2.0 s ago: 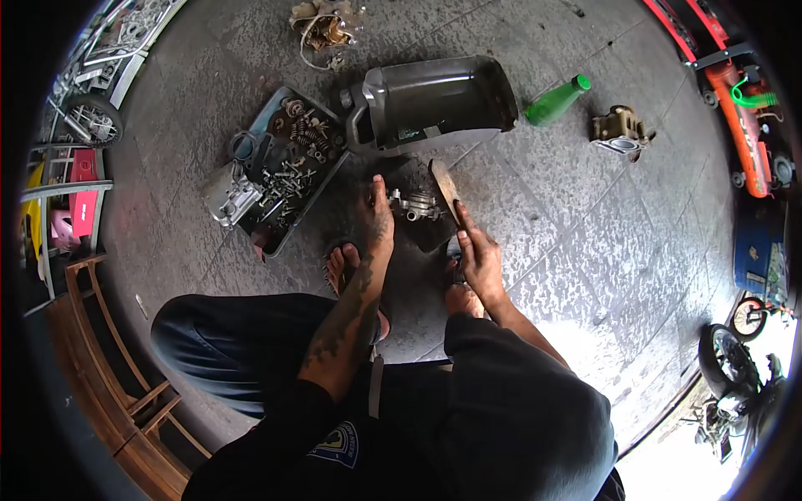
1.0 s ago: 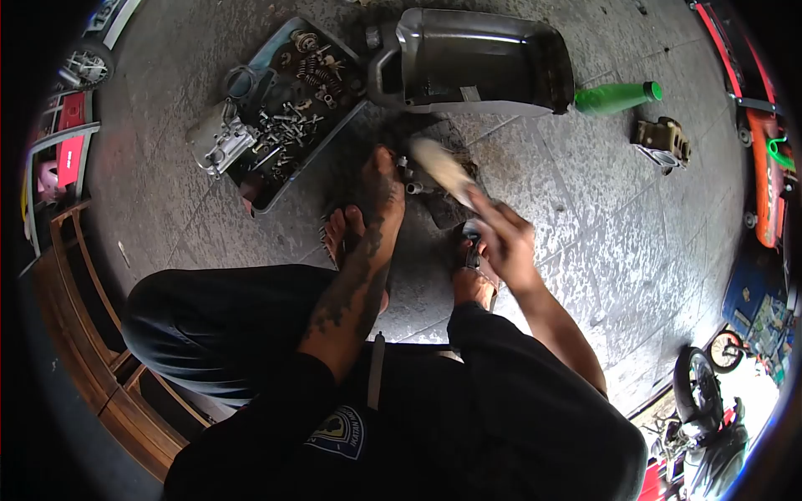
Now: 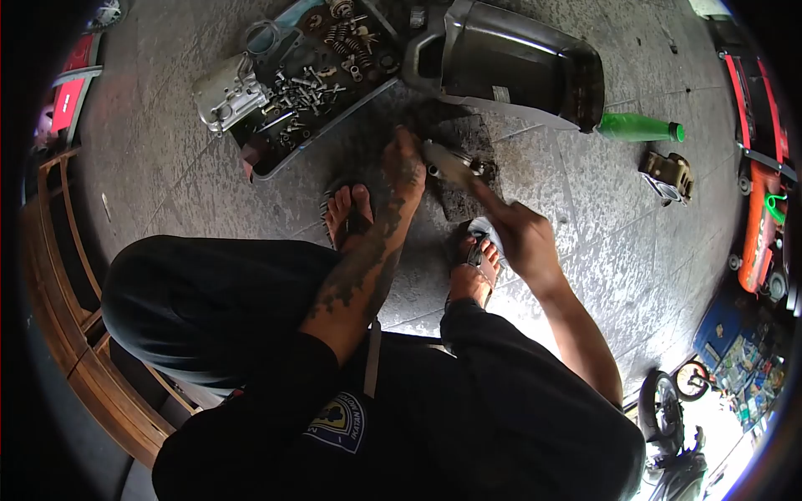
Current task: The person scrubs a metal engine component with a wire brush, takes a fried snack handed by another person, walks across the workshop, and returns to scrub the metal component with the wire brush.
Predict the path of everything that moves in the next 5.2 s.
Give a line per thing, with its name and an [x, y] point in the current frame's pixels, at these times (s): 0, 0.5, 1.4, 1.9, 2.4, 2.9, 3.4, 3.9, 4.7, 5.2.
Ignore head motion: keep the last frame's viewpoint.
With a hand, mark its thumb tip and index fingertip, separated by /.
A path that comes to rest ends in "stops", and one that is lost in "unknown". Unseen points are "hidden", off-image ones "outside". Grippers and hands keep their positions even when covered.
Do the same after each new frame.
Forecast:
silver metal engine component: [461, 168] [455, 170] [453, 174] [460, 174] [469, 169] [446, 179] [448, 167] [453, 169] [511, 164] [595, 187]
wooden-handled wire brush: [456, 172] [460, 157] [450, 149] [552, 186] [482, 198] [491, 191] [542, 173] [540, 172] [618, 185] [641, 240]
left hand: [401, 128]/[419, 142] [405, 129]/[422, 143] [401, 129]/[426, 144] [418, 130]/[427, 152] [413, 147]/[421, 148] [404, 149]/[413, 157] [395, 157]/[411, 178] [428, 180]/[425, 162] [499, 229]/[495, 216] [586, 274]/[568, 273]
right hand: [497, 216]/[486, 187] [496, 195]/[484, 163] [481, 184]/[466, 152] [550, 232]/[560, 204] [509, 249]/[510, 223] [509, 232]/[510, 211] [539, 217]/[549, 194] [526, 214]/[552, 189] [600, 239]/[617, 214] [620, 277]/[618, 260]

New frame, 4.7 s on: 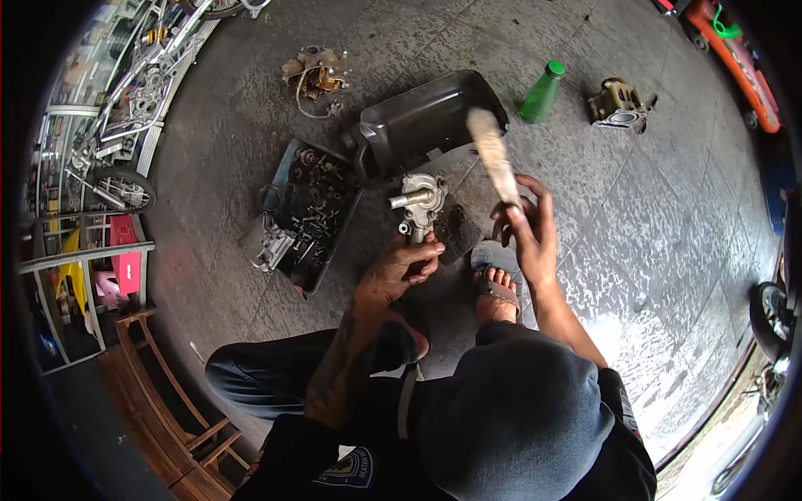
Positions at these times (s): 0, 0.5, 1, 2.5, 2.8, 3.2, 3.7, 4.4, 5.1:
silver metal engine component: [420, 204] [408, 187] [409, 176] [463, 182] [454, 176] [440, 183] [420, 172] [418, 189] [177, 170]
wooden-handled wire brush: [495, 160] [561, 179] [419, 219] [506, 221] [500, 222] [511, 195] [509, 199] [549, 202] [404, 138]
left hand: [439, 250]/[432, 243] [457, 238]/[435, 245] [438, 238]/[435, 237] [474, 236]/[469, 219] [472, 233]/[463, 227] [477, 237]/[461, 239] [457, 236]/[448, 232] [458, 249]/[441, 258] [257, 222]/[243, 227]
right hand: [511, 208]/[518, 180] [562, 224]/[561, 212] [480, 206]/[489, 213] [524, 200]/[521, 218] [542, 193]/[532, 201] [524, 179]/[519, 198] [524, 176]/[516, 195] [529, 218]/[544, 210] [514, 102]/[511, 129]

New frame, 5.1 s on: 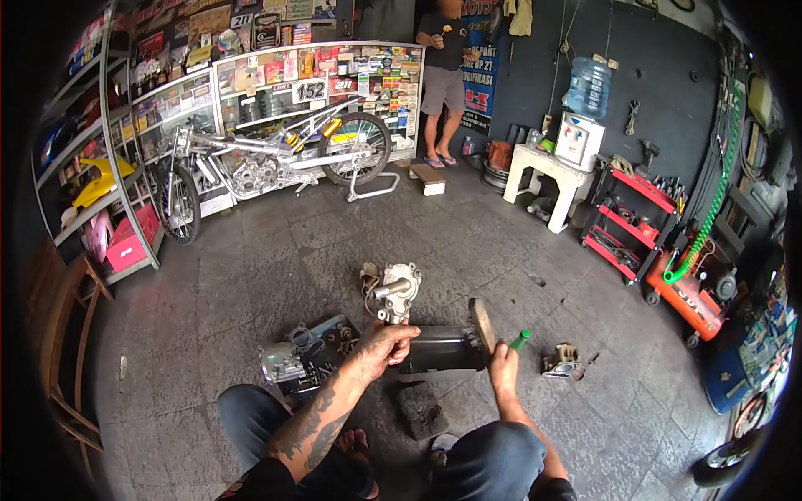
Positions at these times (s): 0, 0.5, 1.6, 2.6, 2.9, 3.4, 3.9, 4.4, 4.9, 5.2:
silver metal engine component: [397, 292] [385, 297] [373, 347] [381, 358] [383, 363] [386, 362] [415, 351] [383, 283] [299, 276] [230, 268]
wooden-handled wire brush: [484, 328] [430, 396] [433, 427] stops
fried snack on a wooden skewer: [447, 29] [447, 29] [447, 29] [575, 225] [393, 384] [392, 454] [465, 325] [519, 283] hidden hidden
left hand: [419, 332]/[408, 331] [385, 337]/[372, 332] [372, 380]/[360, 377] [376, 387]/[367, 387] [376, 388]/[368, 391] [379, 390]/[366, 391] [404, 373]/[396, 373] [379, 300]/[372, 304] [269, 314]/[256, 320] [246, 290]/[233, 299]
right hand: [502, 340]/[495, 355] [442, 404]/[452, 401] [451, 403]/[454, 400] [559, 229]/[564, 221] [433, 347]/[426, 334] [403, 469]/[391, 466] [465, 349]/[470, 345] [505, 343]/[505, 341] unknown

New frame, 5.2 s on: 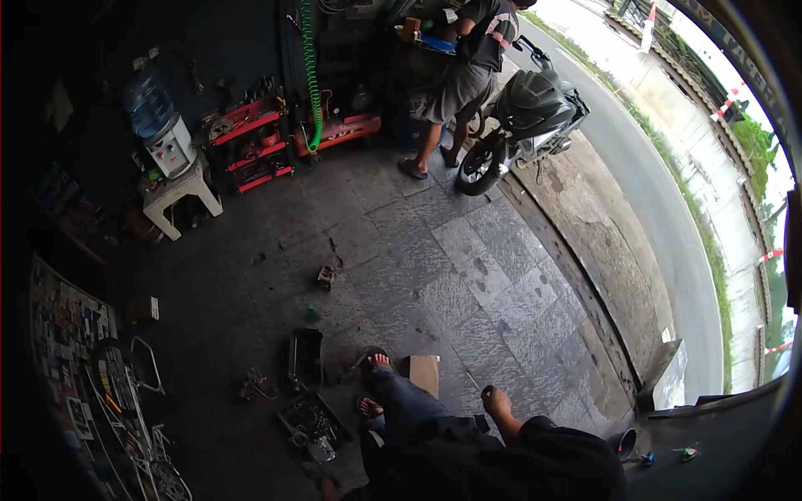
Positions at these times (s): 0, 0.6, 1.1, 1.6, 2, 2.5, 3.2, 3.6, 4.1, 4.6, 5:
silver metal engine component: [313, 472] [326, 403] [395, 306] [439, 230] [423, 229] [438, 189] hidden hidden [507, 172] [568, 263] [603, 285]
fried snack on a wooden skewer: [475, 382] [525, 365] [561, 244] [595, 254] [595, 143] [573, 39] hidden hidden hidden hidden hidden
left hand: [321, 462]/[328, 466] [340, 406]/[342, 410] [410, 310]/[408, 317] [449, 240]/[446, 243] [433, 237]/[433, 238] [448, 195]/[448, 197] [495, 166]/[499, 167] [499, 159]/[504, 160] [511, 171]/[514, 174] [564, 263]/[564, 257] [598, 282]/[597, 280]
right hand: [483, 395]/[485, 393] [509, 387]/[514, 388] [545, 288]/[548, 290] [572, 292]/[574, 293] [569, 201]/[568, 203] [586, 65]/[584, 65] [611, 43]/[608, 42] [577, 29]/[578, 29] [597, 49]/[596, 46] [498, 125]/[495, 127] [517, 183]/[516, 183]

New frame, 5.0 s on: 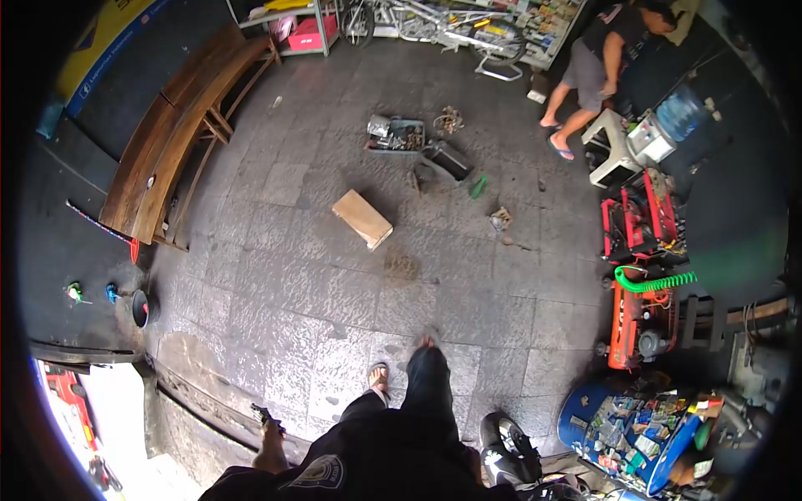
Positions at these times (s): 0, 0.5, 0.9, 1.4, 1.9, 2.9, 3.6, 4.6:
silver metal engine component: [264, 416] [299, 290] [315, 140] [392, 129] [410, 150] [420, 129] [419, 149] [413, 154]
wooden-handled wire brush: [415, 180] [415, 180] [415, 180] [415, 180] [414, 185] [450, 138] [446, 159] [432, 149]
left hand: [274, 416]/[277, 419] [306, 287]/[318, 297] [329, 151]/[322, 153] [391, 137]/[387, 136] [407, 155]/[405, 156] [415, 137]/[419, 136] [414, 147]/[421, 147] [405, 148]/[412, 152]
right hand: [471, 442]/[470, 445] [507, 240]/[508, 243] [484, 170]/[485, 175] [448, 190]/[451, 195] [416, 195]/[421, 189] [456, 140]/[459, 148] [453, 166]/[456, 165] [437, 152]/[438, 151]

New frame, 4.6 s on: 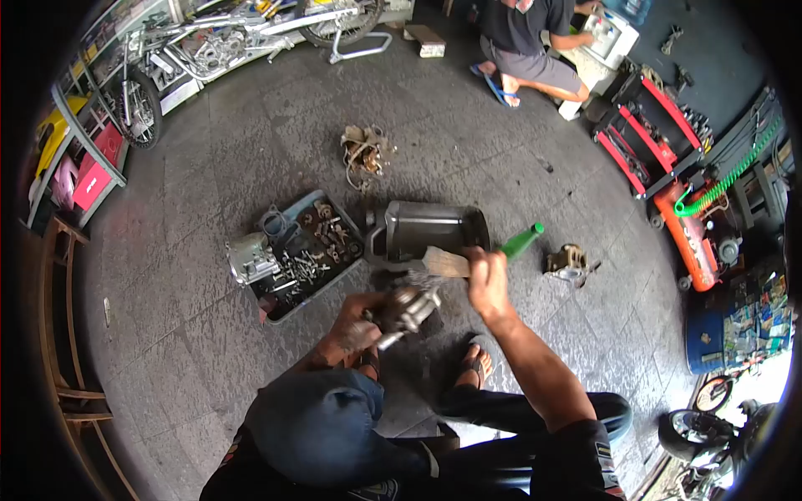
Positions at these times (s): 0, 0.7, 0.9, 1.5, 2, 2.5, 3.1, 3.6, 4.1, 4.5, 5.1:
silver metal engine component: [407, 311] [369, 298] [367, 288] [395, 304] [390, 289] [368, 270] [365, 268] [366, 274] [381, 268] [380, 268] [385, 282]
wooden-handled wire brush: [451, 264] [434, 260] [465, 256] [457, 254] [430, 259] [436, 261] [409, 253] [419, 258] [397, 276] [406, 283] [396, 255]
left hand: [375, 313]/[393, 302] [363, 296]/[381, 285] [399, 313]/[390, 303] [408, 329]/[408, 309] [403, 311]/[404, 300] [394, 301]/[388, 303] [395, 303]/[390, 303] [390, 309]/[383, 311] [403, 310]/[394, 313] [399, 306]/[391, 313] [408, 315]/[400, 317]
right hand: [470, 261]/[466, 255] [456, 261]/[453, 257] [485, 246]/[477, 243] [472, 254]/[463, 259] [458, 254]/[448, 258] [450, 266]/[437, 279] [436, 260]/[427, 263] [442, 263]/[431, 277] [426, 265]/[416, 269] [432, 273]/[426, 283] [432, 252]/[425, 270]

